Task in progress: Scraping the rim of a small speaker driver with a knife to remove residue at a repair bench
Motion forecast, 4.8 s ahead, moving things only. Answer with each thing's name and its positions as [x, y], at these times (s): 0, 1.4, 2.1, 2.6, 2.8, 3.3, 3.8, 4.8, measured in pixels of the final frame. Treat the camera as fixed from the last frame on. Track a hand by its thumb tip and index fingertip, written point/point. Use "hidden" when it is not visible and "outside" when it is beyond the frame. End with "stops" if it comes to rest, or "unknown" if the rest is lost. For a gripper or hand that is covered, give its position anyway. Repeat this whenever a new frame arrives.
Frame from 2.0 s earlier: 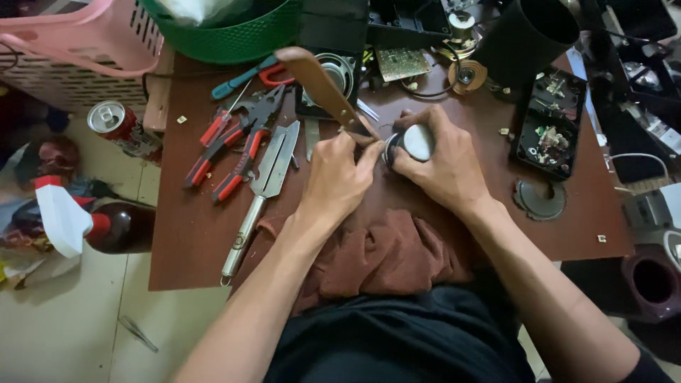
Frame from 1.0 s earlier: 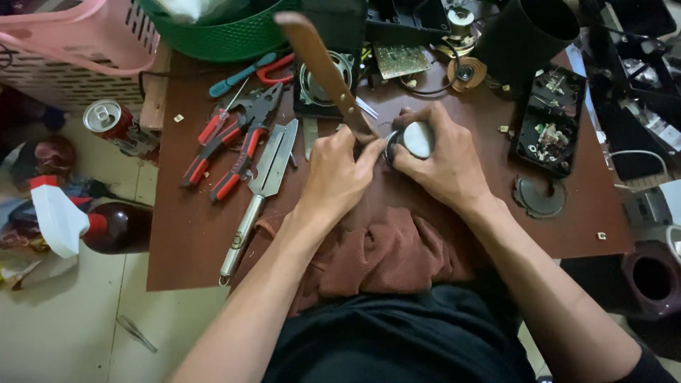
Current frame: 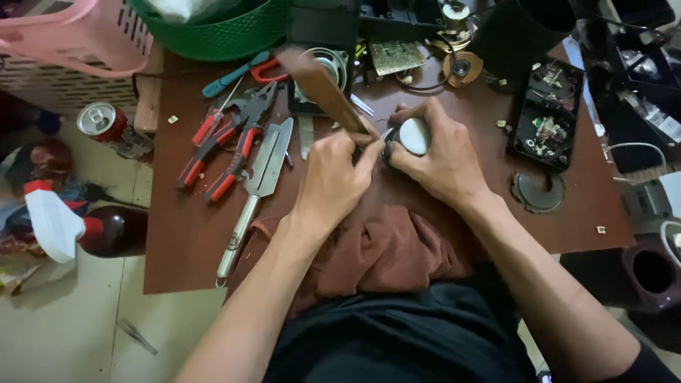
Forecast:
wooden-handled knife: [335, 103] [360, 122] [285, 117] [284, 122] [277, 135] stops
left hand: [382, 144]/[381, 146] [353, 134]/[364, 111] [371, 136]/[368, 142] [372, 147]/[370, 151] [367, 144]/[362, 147] [368, 143]/[368, 150] [372, 144]/[368, 149] [375, 146]/[367, 150]

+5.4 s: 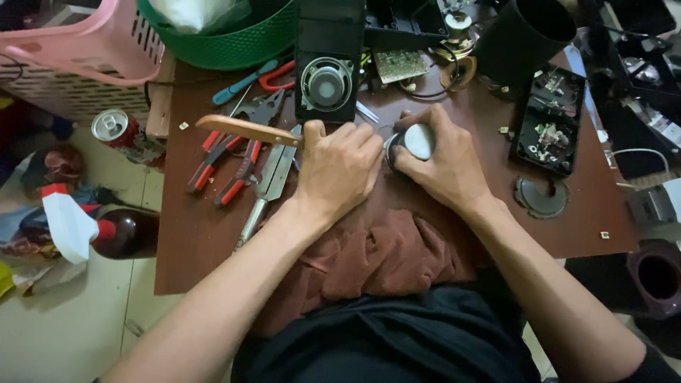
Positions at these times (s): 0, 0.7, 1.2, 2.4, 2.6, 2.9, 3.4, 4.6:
wooden-handled knife: [287, 138] [288, 137] [289, 137] [295, 144] [296, 146] [285, 152] [285, 128] [299, 130]
left hand: [384, 151]/[375, 152] [382, 148]/[375, 153] [382, 150]/[376, 154] [385, 154]/[380, 157] [388, 158]/[382, 157] [370, 148]/[368, 142] [367, 139]/[370, 143] [381, 152]/[383, 154]
right hand: [396, 150]/[410, 125] [394, 151]/[410, 123] [397, 152]/[409, 125] [397, 144]/[413, 122] [399, 141]/[415, 119] [400, 160]/[421, 113] [395, 158]/[414, 110] [392, 153]/[417, 115]

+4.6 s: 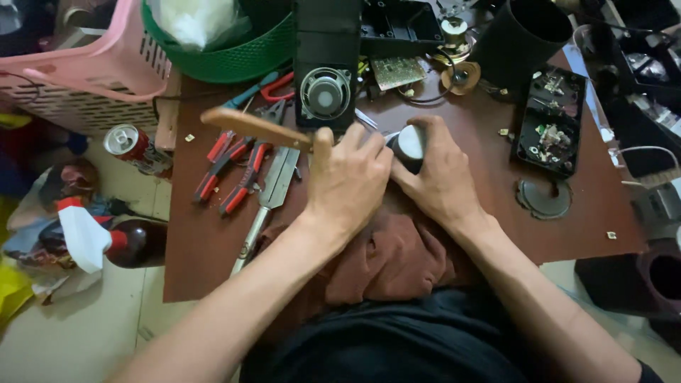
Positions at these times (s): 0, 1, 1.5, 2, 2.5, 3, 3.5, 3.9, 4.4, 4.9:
wooden-handled knife: [298, 140] [300, 133] [301, 143] [303, 131] [299, 138] [298, 141] [298, 128] [299, 133] [304, 122] [305, 115]
left hand: [378, 159]/[381, 161] [380, 142]/[382, 147] [381, 150]/[382, 153] [383, 142]/[383, 144] [383, 152]/[380, 150] [381, 151]/[382, 152] [377, 140]/[382, 144] [379, 148]/[383, 150] [379, 138]/[382, 143] [390, 156]/[381, 139]

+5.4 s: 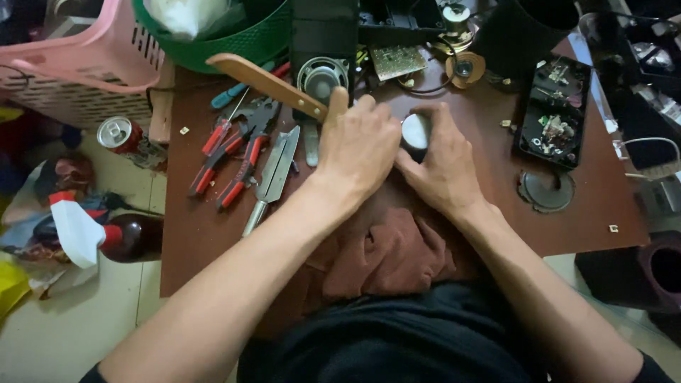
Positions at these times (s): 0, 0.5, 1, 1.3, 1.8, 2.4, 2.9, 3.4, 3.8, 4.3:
wooden-handled knife: [309, 105] [308, 103] [303, 111] [297, 129] [282, 154] [301, 192] [297, 209] [291, 208] [293, 197] [279, 162]
left hand: [390, 131]/[388, 132] [389, 129]/[389, 129] [385, 136]/[387, 135] [381, 143]/[384, 142] [359, 149]/[361, 142] [382, 153]/[385, 148] [375, 147]/[378, 157] [367, 147]/[373, 156] [381, 151]/[393, 152] [363, 152]/[364, 151]
right hand: [395, 150]/[414, 111] [398, 150]/[417, 113] [398, 150]/[416, 110] [397, 149]/[417, 107] [393, 154]/[429, 116] [394, 160]/[445, 123] [391, 155]/[423, 116] [390, 150]/[412, 108] [401, 133]/[399, 140] [441, 106]/[449, 132]

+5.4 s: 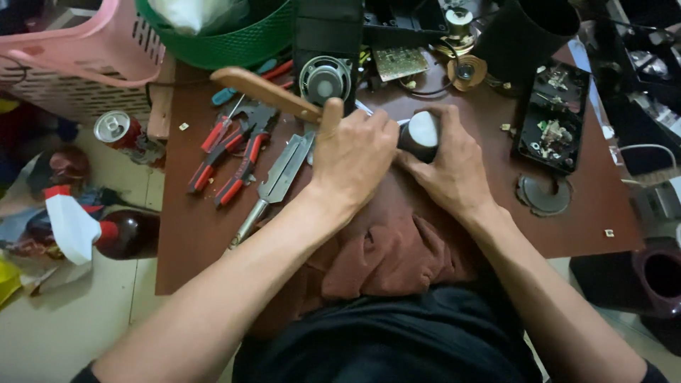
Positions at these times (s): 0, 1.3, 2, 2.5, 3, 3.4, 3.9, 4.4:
wooden-handled knife: [309, 112] [312, 110] [304, 124] [307, 129] [307, 121] [310, 111] [312, 111] [317, 101]
left hand: [385, 135]/[387, 140] [385, 124]/[392, 125] [379, 137]/[387, 138] [380, 142]/[389, 142] [383, 134]/[390, 135] [381, 125]/[389, 125] [382, 129]/[390, 127] [389, 121]/[393, 116]
right hand: [396, 155]/[425, 113] [400, 150]/[433, 107] [405, 151]/[425, 102] [407, 150]/[428, 98] [406, 150]/[428, 99] [406, 151]/[426, 100] [407, 149]/[429, 99] [409, 153]/[427, 105]

